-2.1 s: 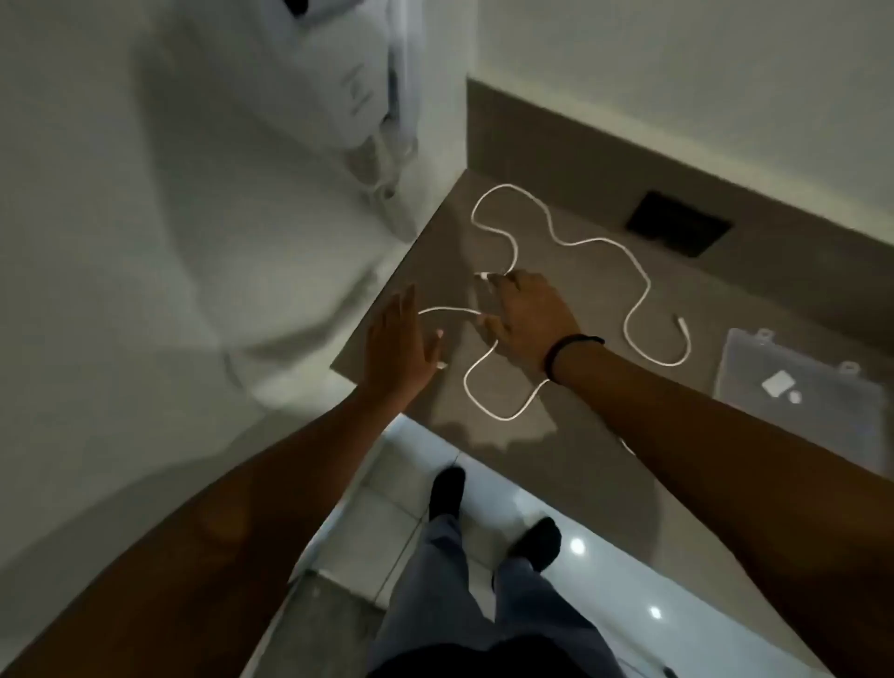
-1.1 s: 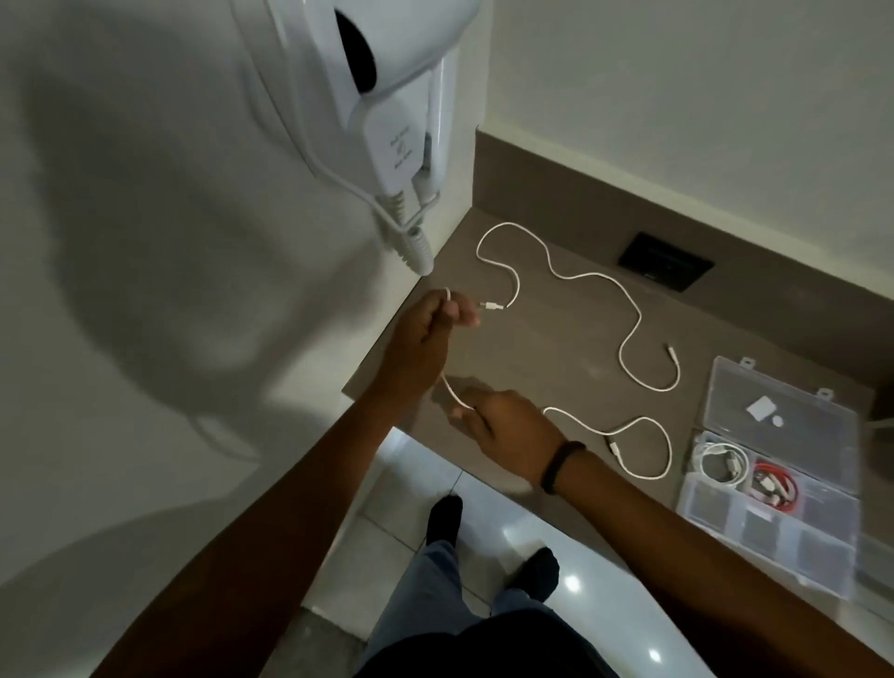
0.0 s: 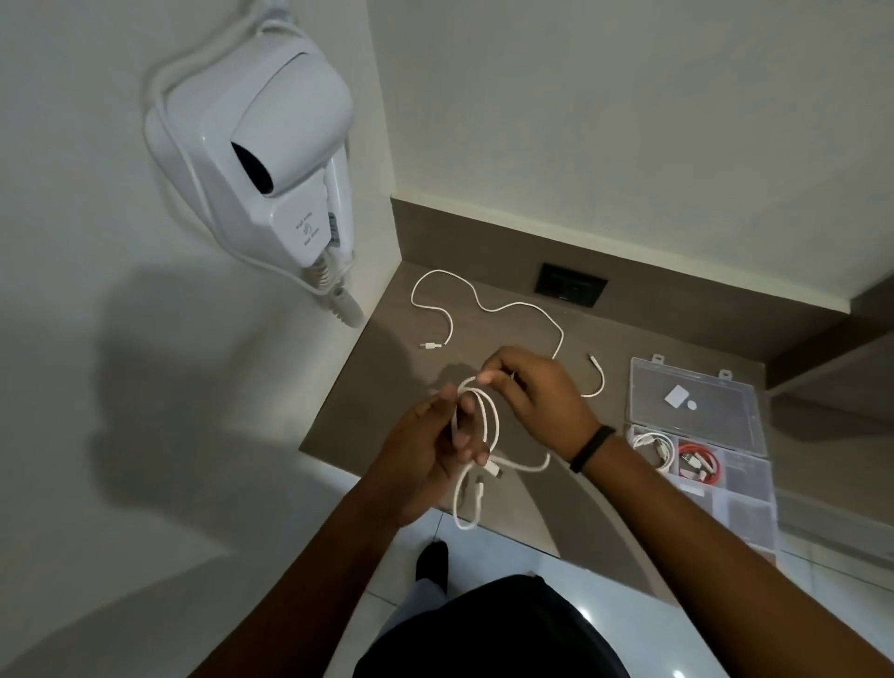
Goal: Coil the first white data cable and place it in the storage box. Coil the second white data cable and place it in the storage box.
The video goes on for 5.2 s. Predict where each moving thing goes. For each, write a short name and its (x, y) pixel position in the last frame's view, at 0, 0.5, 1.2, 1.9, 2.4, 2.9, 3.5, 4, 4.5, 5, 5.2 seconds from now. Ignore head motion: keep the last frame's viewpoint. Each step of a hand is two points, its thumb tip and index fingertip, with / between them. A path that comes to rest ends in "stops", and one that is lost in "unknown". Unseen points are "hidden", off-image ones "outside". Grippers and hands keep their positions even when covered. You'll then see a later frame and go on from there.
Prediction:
white data cable: (481, 440) (476, 408) (465, 384) (553, 451) (624, 495) (671, 492) (651, 491) (652, 497) stops
left hand: (456, 387)/(480, 412) (461, 391)/(481, 427) (462, 371)/(478, 378) (541, 418)/(557, 442) (616, 474)/(621, 477) (651, 483)/(651, 473) (642, 482)/(636, 476) (636, 485)/(636, 477) (645, 486)/(637, 477) (646, 507)/(624, 480) (648, 508)/(622, 479)
right hand: (484, 371)/(487, 383) (483, 404)/(489, 410) (473, 438)/(474, 436) (571, 452)/(548, 444) (632, 505)/(637, 497) (689, 501)/(693, 485) (669, 501)/(669, 481) (675, 515)/(680, 486) (665, 505)/(668, 490) (664, 499)/(665, 497) (665, 492)/(668, 491)

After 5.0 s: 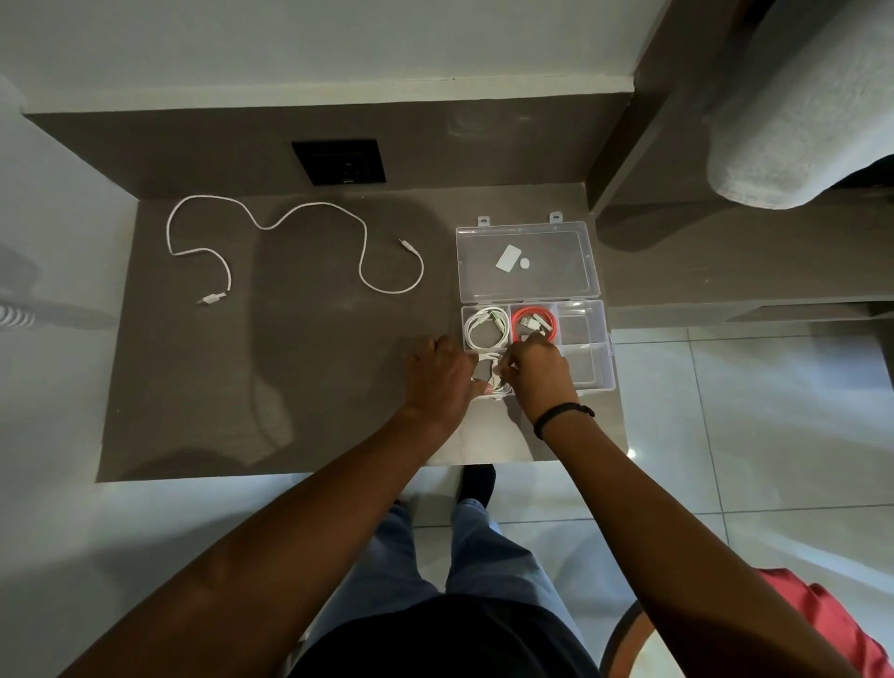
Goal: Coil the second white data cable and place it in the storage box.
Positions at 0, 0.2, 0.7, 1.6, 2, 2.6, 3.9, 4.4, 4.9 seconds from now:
white data cable: (291, 219) (291, 219) (291, 219) (295, 220) (281, 281) (229, 353) (178, 377) (127, 365) (251, 383)
left hand: (487, 384)/(463, 364) (489, 384)/(460, 364) (406, 326)/(395, 316) (316, 282)/(342, 284) (176, 249)/(194, 251) (50, 335)/(57, 345) (87, 368)/(164, 372) (121, 328)/(166, 367) (220, 344)/(244, 378)
right hand: (504, 368)/(506, 365) (502, 361)/(506, 359) (487, 316)/(487, 310) (337, 233)/(338, 234) (280, 359)/(272, 346) (215, 386)/(203, 395) (152, 296)/(178, 298) (123, 380)/(131, 386) (293, 350)/(270, 368)

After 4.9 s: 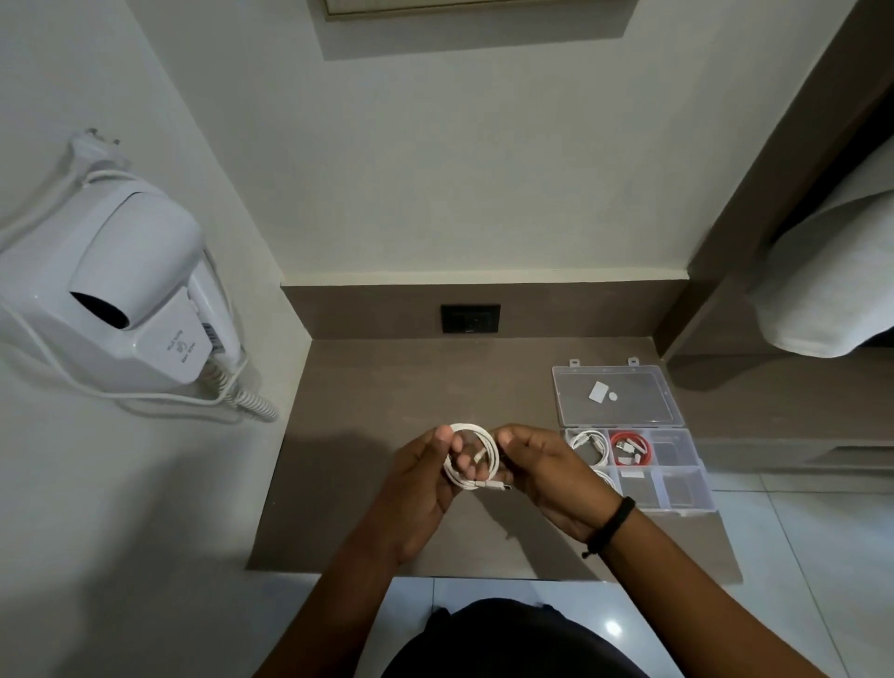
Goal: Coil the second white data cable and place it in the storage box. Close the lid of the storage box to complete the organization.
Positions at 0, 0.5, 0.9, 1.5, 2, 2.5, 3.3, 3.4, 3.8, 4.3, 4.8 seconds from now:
white data cable: (472, 457) (554, 494) (644, 494) (643, 488) (648, 494) (655, 493) (633, 487) stops
clear plastic storage box: (627, 438) (627, 438) (627, 438) (627, 438) (627, 438) (627, 438) (627, 438) (627, 438) (622, 434) (625, 468) (621, 468)
left hand: (450, 429)/(467, 454) (532, 464)/(552, 492) (618, 477)/(619, 472) (630, 475)/(628, 475) (647, 495)/(628, 476) (639, 503)/(623, 474) (574, 448)/(567, 434) (556, 431)/(565, 439) (547, 393)/(568, 418) (563, 448)/(567, 432) (587, 519)/(587, 487)
right hand: (495, 437)/(473, 451) (570, 524)/(569, 478) (667, 503)/(670, 487) (660, 485)/(659, 475) (655, 495)/(655, 487) (657, 497)/(659, 482) (706, 448)/(697, 441) (711, 436)/(705, 428) (684, 439)/(675, 425) (682, 452)/(672, 437) (682, 536)/(667, 493)

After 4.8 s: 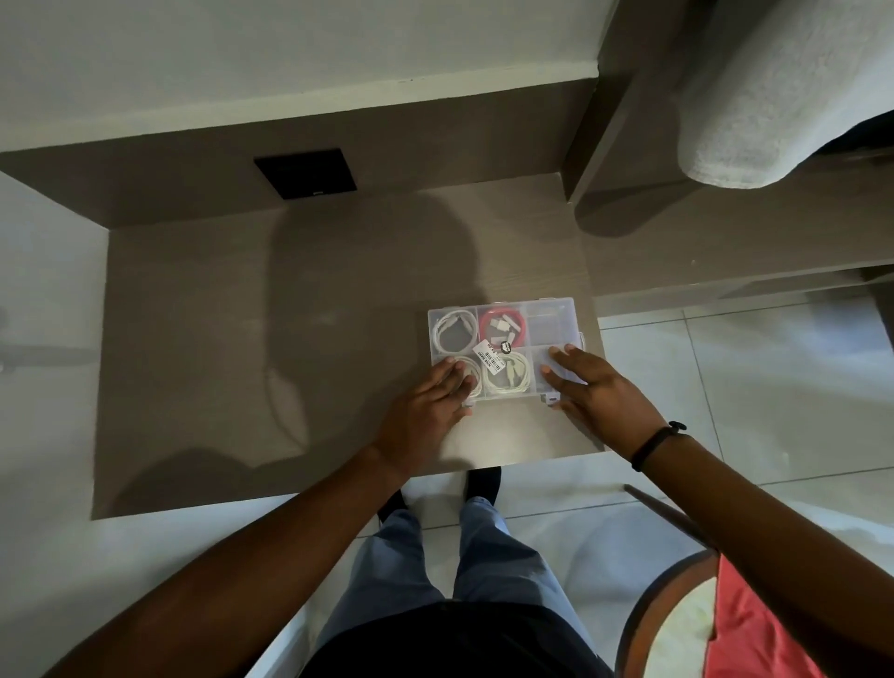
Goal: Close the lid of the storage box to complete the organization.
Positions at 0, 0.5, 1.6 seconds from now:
clear plastic storage box: (506, 350) (505, 345) (502, 216)
left hand: (464, 412)/(465, 378) (458, 400)/(462, 367) (483, 307)/(449, 254)
right hand: (565, 414)/(552, 372) (561, 399)/(556, 362) (532, 295)/(553, 254)

